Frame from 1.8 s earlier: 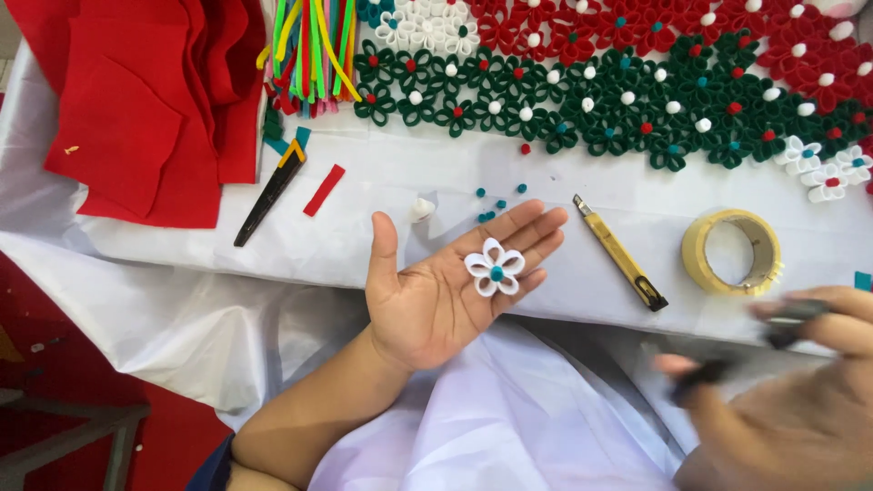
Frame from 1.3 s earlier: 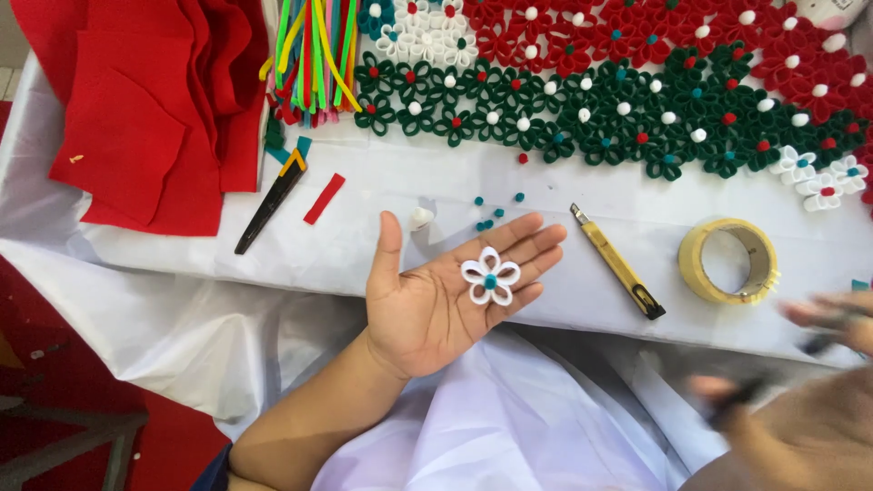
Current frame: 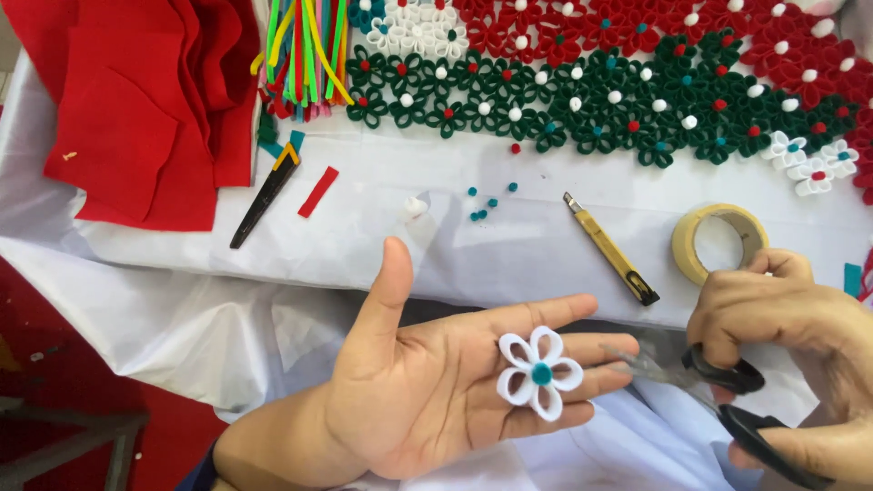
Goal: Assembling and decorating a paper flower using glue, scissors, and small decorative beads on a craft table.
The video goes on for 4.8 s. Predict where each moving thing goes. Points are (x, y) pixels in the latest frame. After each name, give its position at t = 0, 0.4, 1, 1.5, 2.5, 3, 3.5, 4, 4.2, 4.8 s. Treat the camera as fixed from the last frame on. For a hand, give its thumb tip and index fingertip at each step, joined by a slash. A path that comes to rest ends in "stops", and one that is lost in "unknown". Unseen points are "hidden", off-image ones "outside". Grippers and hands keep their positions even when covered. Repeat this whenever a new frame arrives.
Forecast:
white felt flower with teal center: (540, 372) (556, 392) (560, 392) (550, 381) (499, 320) (497, 315) (514, 331) (534, 349) stops
black-handled scissors: (709, 393) (694, 397) (691, 397) (723, 385) (559, 395) (556, 394) (695, 387) (642, 390) (636, 390) (627, 382)
left hand: (393, 242)/(594, 307) (431, 257)/(611, 325) (439, 256)/(613, 326) (427, 254)/(612, 320) (362, 284)/(541, 227) (363, 279)/(539, 224) (383, 260)/(573, 254) (423, 255)/(603, 283) (429, 257)/(604, 287) (433, 253)/(605, 286)
right hand: (722, 454)/(752, 402) (710, 459)/(764, 407) (704, 451)/(773, 406) (733, 437)/(772, 393) (536, 443)/(570, 410) (527, 429)/(575, 408) (644, 392)/(694, 359) (633, 410)/(705, 379) (637, 413)/(705, 378) (627, 417)/(692, 372)

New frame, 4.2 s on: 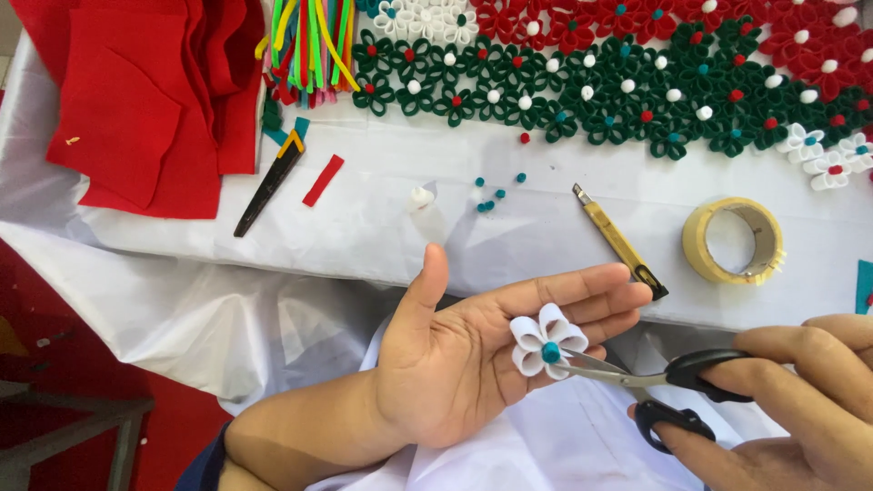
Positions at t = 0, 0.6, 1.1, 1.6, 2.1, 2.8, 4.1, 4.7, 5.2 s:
white felt flower with teal center: (548, 344) (549, 341) (562, 326) outside outside (871, 177) (860, 173) stops
black-handled scissors: (647, 385) (637, 376) (645, 363) outside outside (868, 227) (862, 227) outside (836, 272)
left hand: (440, 244)/(619, 279) (444, 240)/(620, 277) (450, 236)/(607, 260) (298, 230)/(309, 194) (346, 201)/(328, 181) (351, 195)/(333, 177) (352, 197)/(332, 178) (351, 196)/(331, 176) (364, 207)/(339, 174)
right hand: (647, 408)/(719, 374) (636, 412)/(704, 368) (642, 391)/(709, 358) (865, 275)/outside (848, 256)/outside (837, 233)/(869, 258) (831, 234)/(868, 257) (850, 249)/outside (804, 280)/(866, 318)

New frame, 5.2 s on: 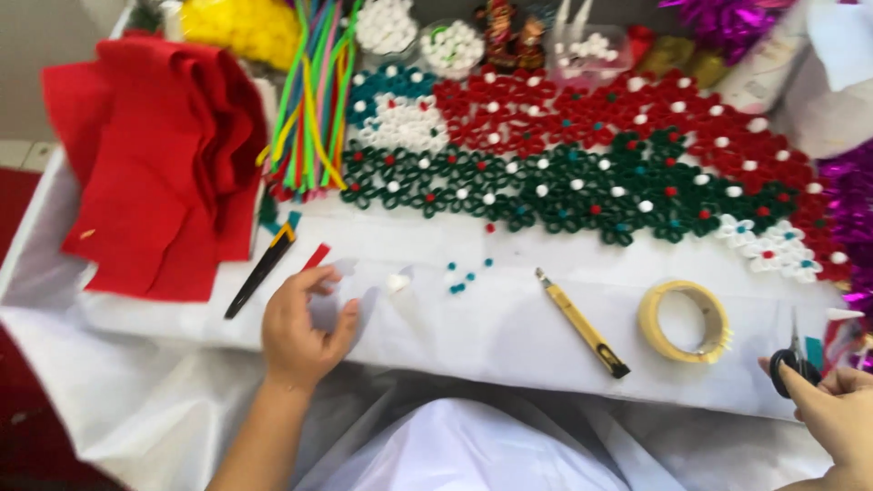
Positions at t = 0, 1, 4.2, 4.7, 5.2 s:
black-handled scissors: (795, 355) (768, 334) (767, 348) stops
small white glue bottle: (398, 282) (341, 247) stops
small red felt square: (125, 229) (125, 229) (67, 205) (48, 205) (52, 215)
left hand: (350, 301)/(329, 272) (354, 256)/(323, 228) (56, 196)/(25, 186) (52, 215)/(37, 207) (61, 213)/(52, 203)
right hand: (768, 361)/(830, 401) (756, 340)/(789, 363) unknown

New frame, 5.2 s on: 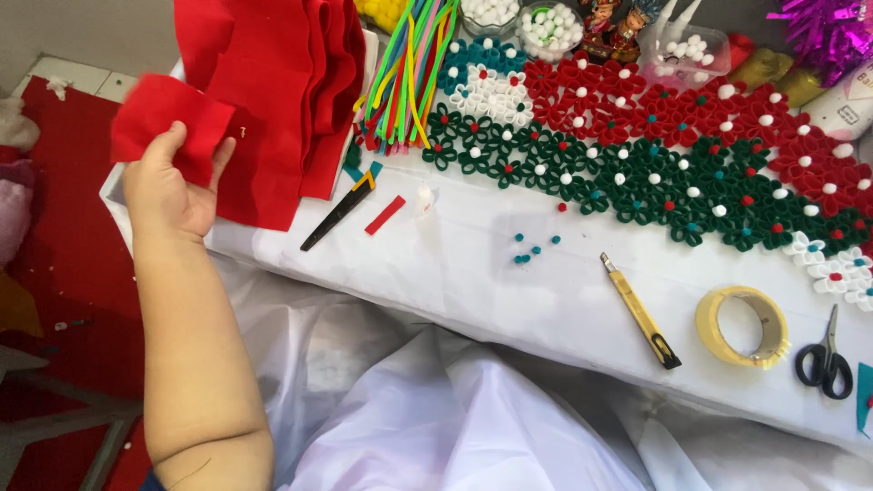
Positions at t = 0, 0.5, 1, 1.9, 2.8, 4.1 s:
small red felt square: (173, 127) (348, 260) (562, 346) (562, 322) (558, 320) (420, 218)
left hand: (185, 124)/(177, 115) (308, 291)/(354, 264) (523, 355)/(545, 353) (537, 309)/(524, 304) (533, 305)/(515, 301) (384, 265)/(380, 250)

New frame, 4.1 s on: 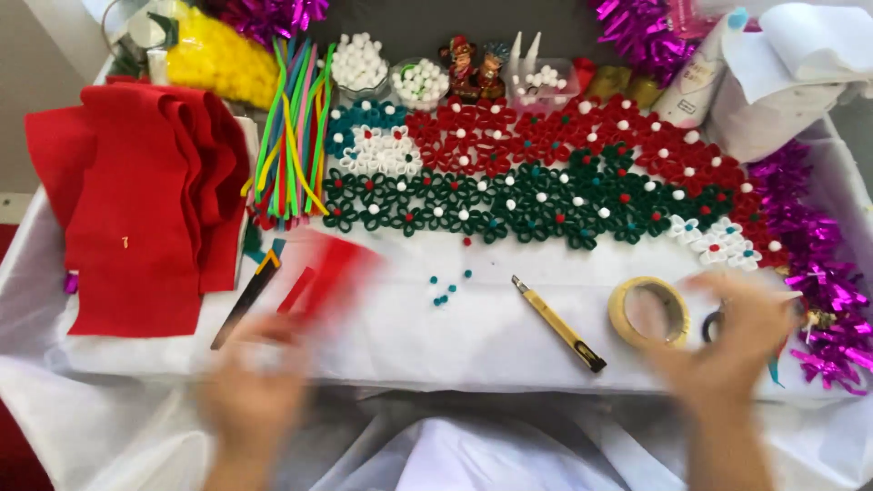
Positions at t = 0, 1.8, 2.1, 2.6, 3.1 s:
small red felt square: (327, 284) (144, 258) stops
long white felt strip: (805, 48) hidden (643, 387) (466, 416) (447, 395)
left hand: (298, 340)/(290, 327) outside/(450, 362) (422, 451)/(413, 435) (335, 388)/(337, 382) (324, 371)/(309, 333)
right hand: (638, 309)/(689, 285) outside (783, 432)/outside (550, 411)/(593, 361) (560, 396)/(594, 370)

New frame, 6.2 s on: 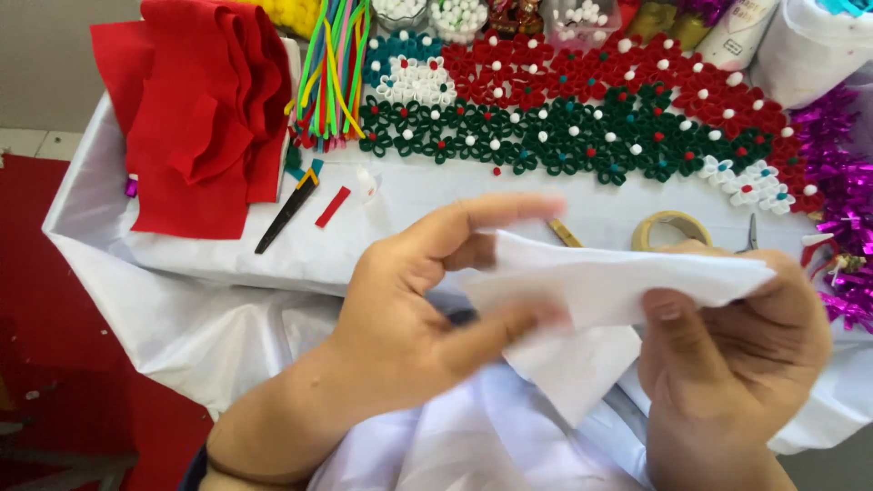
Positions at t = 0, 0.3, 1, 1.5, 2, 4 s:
long white felt strip: (614, 293) (628, 280) (683, 223) (737, 239) (753, 220) (705, 332)
left hand: (555, 314)/(550, 231) (568, 267)/(556, 251) (658, 177)/(703, 109) (718, 253)/(718, 167) (636, 191)/(649, 142) (438, 333)/(432, 341)
right hand: (661, 297)/(706, 286) (703, 277)/(718, 254) (811, 228)/(844, 215) outside/(856, 171) outside unknown

